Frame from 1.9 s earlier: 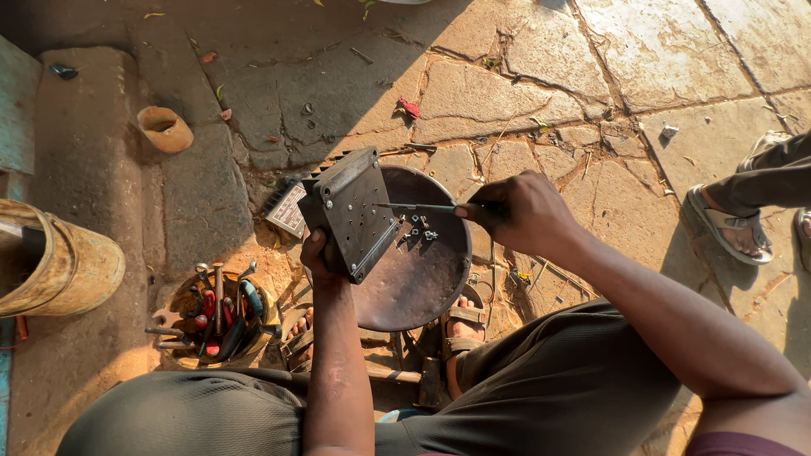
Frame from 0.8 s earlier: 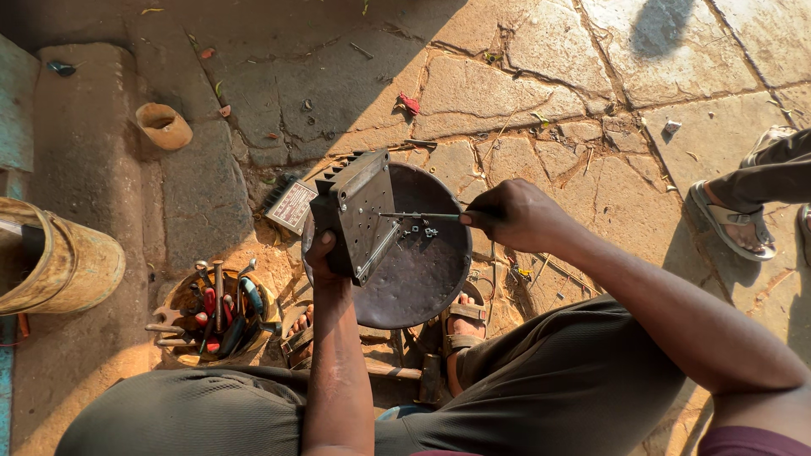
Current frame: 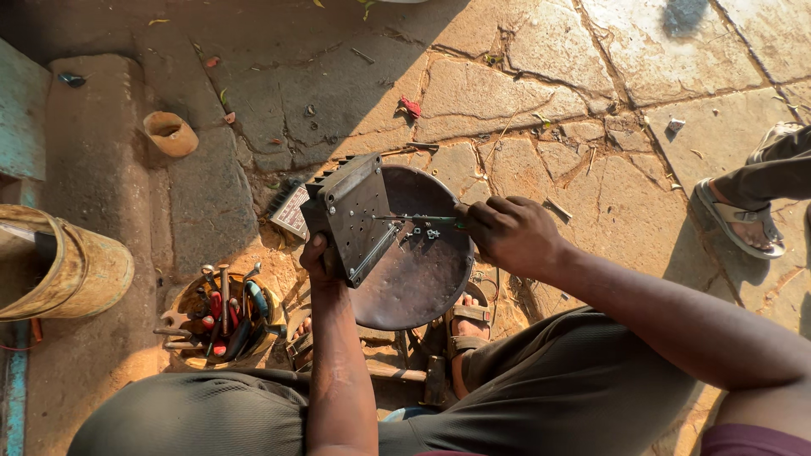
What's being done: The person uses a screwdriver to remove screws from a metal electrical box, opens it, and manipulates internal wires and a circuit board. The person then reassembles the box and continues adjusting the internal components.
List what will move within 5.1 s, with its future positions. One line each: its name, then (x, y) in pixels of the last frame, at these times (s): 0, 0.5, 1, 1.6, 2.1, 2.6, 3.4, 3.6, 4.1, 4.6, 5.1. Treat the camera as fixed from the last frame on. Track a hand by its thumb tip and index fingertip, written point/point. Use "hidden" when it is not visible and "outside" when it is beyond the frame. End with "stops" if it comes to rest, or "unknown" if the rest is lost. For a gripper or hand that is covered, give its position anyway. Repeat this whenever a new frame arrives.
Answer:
black electrical box with terminal strips: (352, 219) (351, 221) (346, 219) (348, 217) (343, 217) (347, 217) (354, 215) (354, 214) (353, 215) (378, 226) (395, 233)
green-handled screwdriver: (454, 220) (452, 218) (452, 218) (450, 218) (450, 211) (450, 216) (456, 217) (457, 212) (458, 209) (465, 167) (461, 173)
black wire-wound module with attached green circuit board: hidden hidden hidden hidden hidden hidden hidden hidden hidden (364, 218) (400, 235)
left hand: (314, 228)/(332, 186) (321, 230)/(328, 184) (307, 227)/(332, 184) (307, 228)/(328, 186) (301, 229)/(321, 186) (305, 227)/(329, 187) (313, 226)/(332, 185) (315, 222)/(336, 185) (315, 223)/(334, 186) (392, 228)/(364, 188) (427, 253)/(394, 204)
right hand: (462, 227)/(453, 206) (460, 225)/(451, 213) (453, 238)/(463, 218) (455, 220)/(467, 222) (452, 223)/(456, 209) (451, 229)/(455, 217) (459, 230)/(481, 230) (454, 228)/(476, 203) (458, 226)/(482, 205) (453, 184)/(484, 194) (451, 188)/(483, 197)

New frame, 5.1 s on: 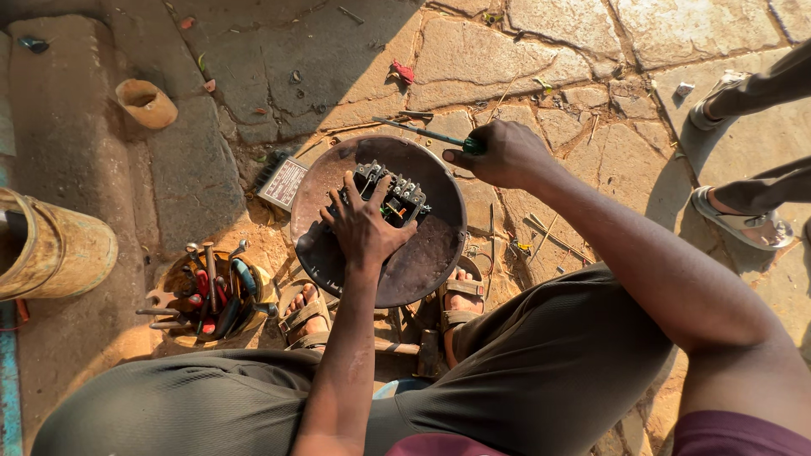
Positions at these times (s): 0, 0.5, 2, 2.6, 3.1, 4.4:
green-handled screwdriver: (454, 141) (443, 110) (430, 122) (429, 179) (440, 120) (440, 120)
black wire-wound module with attached green circuit board: (392, 208) (375, 215) (364, 168) (345, 168) (375, 148) (419, 100)
left hand: (419, 227)/(385, 175) (363, 205)/(348, 175) (335, 179)/(338, 159) (323, 182)/(344, 174) (351, 163)/(374, 147) (367, 108)/(402, 137)
right hand: (443, 157)/(477, 166) (442, 132)/(474, 145) (428, 150)/(447, 168) (422, 193)/(443, 187) (443, 79)/(447, 39) (450, 109)/(434, 88)

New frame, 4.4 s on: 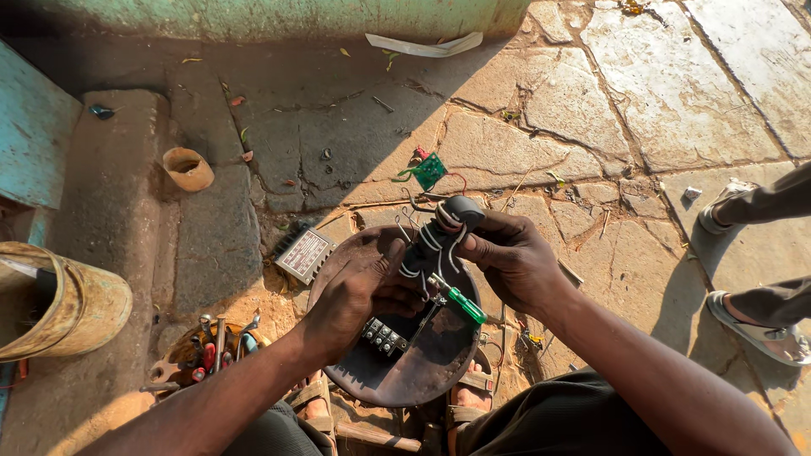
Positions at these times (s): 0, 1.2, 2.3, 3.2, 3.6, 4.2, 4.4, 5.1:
black wire-wound module with attached green circuit board: (438, 236) (420, 254) (413, 253) (408, 253) (401, 255) (401, 265) (396, 275) (392, 281)
left hand: (392, 246)/(421, 266) (393, 267)/(396, 247) (401, 276)/(383, 233) (410, 274)/(380, 220) (403, 279)/(381, 218) (409, 285)/(380, 243) (414, 291)/(373, 250) (407, 279)/(372, 266)
right hand: (467, 244)/(453, 221) (447, 298)/(442, 228) (442, 284)/(434, 227) (433, 300)/(427, 232) (424, 300)/(421, 232) (437, 295)/(420, 245) (442, 294)/(418, 254) (456, 311)/(427, 268)

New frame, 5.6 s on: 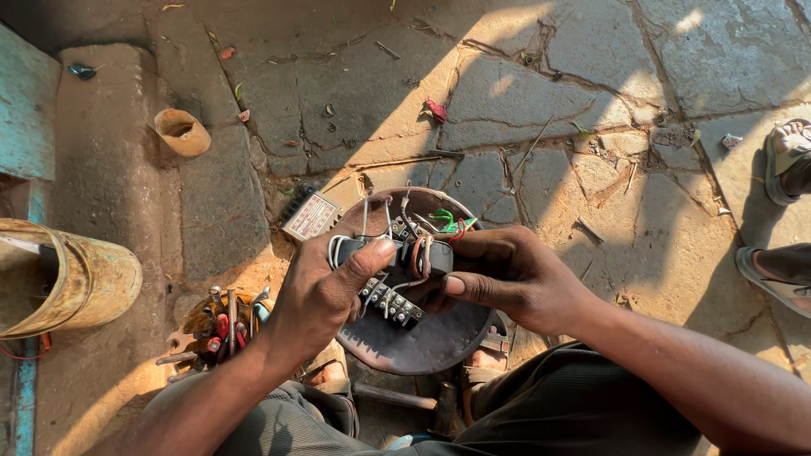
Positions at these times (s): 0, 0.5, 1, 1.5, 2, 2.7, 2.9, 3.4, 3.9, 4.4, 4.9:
black wire-wound module with attached green circuit board: (393, 257) (400, 263) (394, 245) (398, 250) (384, 241) (399, 255) (401, 255) (400, 253) (391, 249) (405, 272) (408, 277)
left hand: (381, 252)/(403, 251) (384, 249)/(411, 230) (397, 247)/(380, 248) (401, 258)/(382, 239) (385, 257)/(364, 241) (421, 281)/(374, 240) (427, 284)/(386, 227) (428, 288)/(405, 232) (412, 278)/(391, 235) (425, 307)/(412, 260) (426, 320)/(414, 270)
right hand: (450, 288)/(420, 268) (456, 297)/(425, 266) (432, 319)/(414, 290) (430, 314)/(418, 315) (433, 308)/(422, 305) (429, 257)/(426, 210) (436, 254)/(428, 212) (451, 219)/(433, 195) (467, 197)/(438, 190) (496, 187)/(478, 170) (502, 191)/(478, 174)

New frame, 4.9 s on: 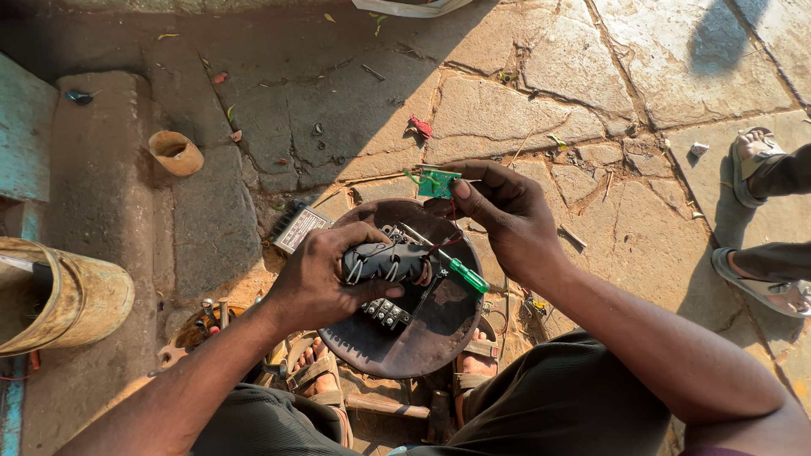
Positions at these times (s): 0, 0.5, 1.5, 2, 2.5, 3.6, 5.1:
black wire-wound module with attached green circuit board: (387, 263) (393, 262) (377, 231) (361, 208) (370, 214) (387, 221) (373, 232)
left hand: (402, 298)/(393, 258) (410, 296)/(392, 263) (394, 250)/(382, 230) (380, 231)/(351, 198) (372, 237)/(359, 197) (376, 241)/(387, 218) (377, 230)/(388, 217)
right hand: (461, 187)/(443, 175) (481, 183)/(460, 167) (451, 265)/(439, 239) (445, 274)/(403, 246) (397, 268)/(394, 220) (396, 297)/(433, 166) (376, 279)/(382, 177)

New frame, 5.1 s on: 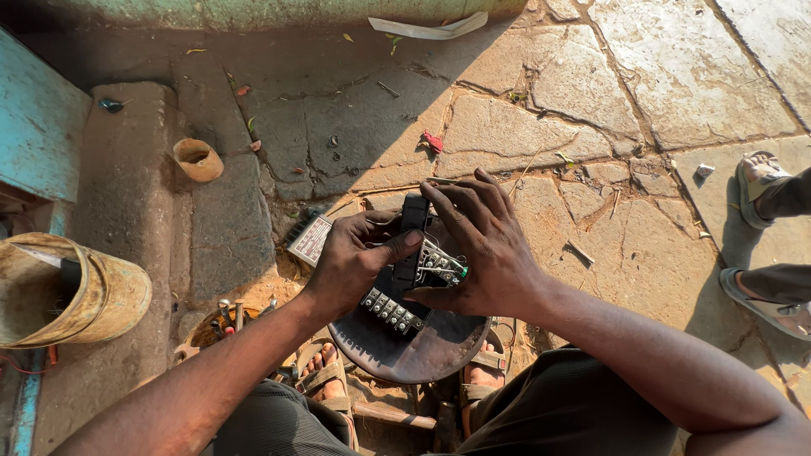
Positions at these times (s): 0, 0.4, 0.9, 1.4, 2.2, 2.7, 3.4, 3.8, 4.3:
green-handled screwdriver: (457, 269) (457, 269) (457, 269) (457, 269) (457, 269) (457, 269) (503, 274) (475, 244) (460, 254)
black wire-wound module with attached green circuit board: (409, 241) (409, 245) (412, 245) (416, 240) (412, 271) (399, 248) (366, 226) (340, 191) (352, 191)
left hand: (415, 239)/(424, 226) (413, 241)/(426, 232) (413, 242)/(423, 237) (412, 249)/(418, 232) (416, 304)/(415, 282) (409, 281)/(396, 277) (378, 256)/(379, 240) (351, 208)/(352, 190) (370, 216)/(353, 166)
right hand: (411, 292)/(425, 181) (418, 297)/(422, 182) (435, 302)/(417, 186) (424, 298)/(438, 180) (428, 326)/(435, 217) (483, 225)/(492, 166) (474, 258)/(483, 257) (480, 271)/(471, 226) (466, 283)/(454, 235)

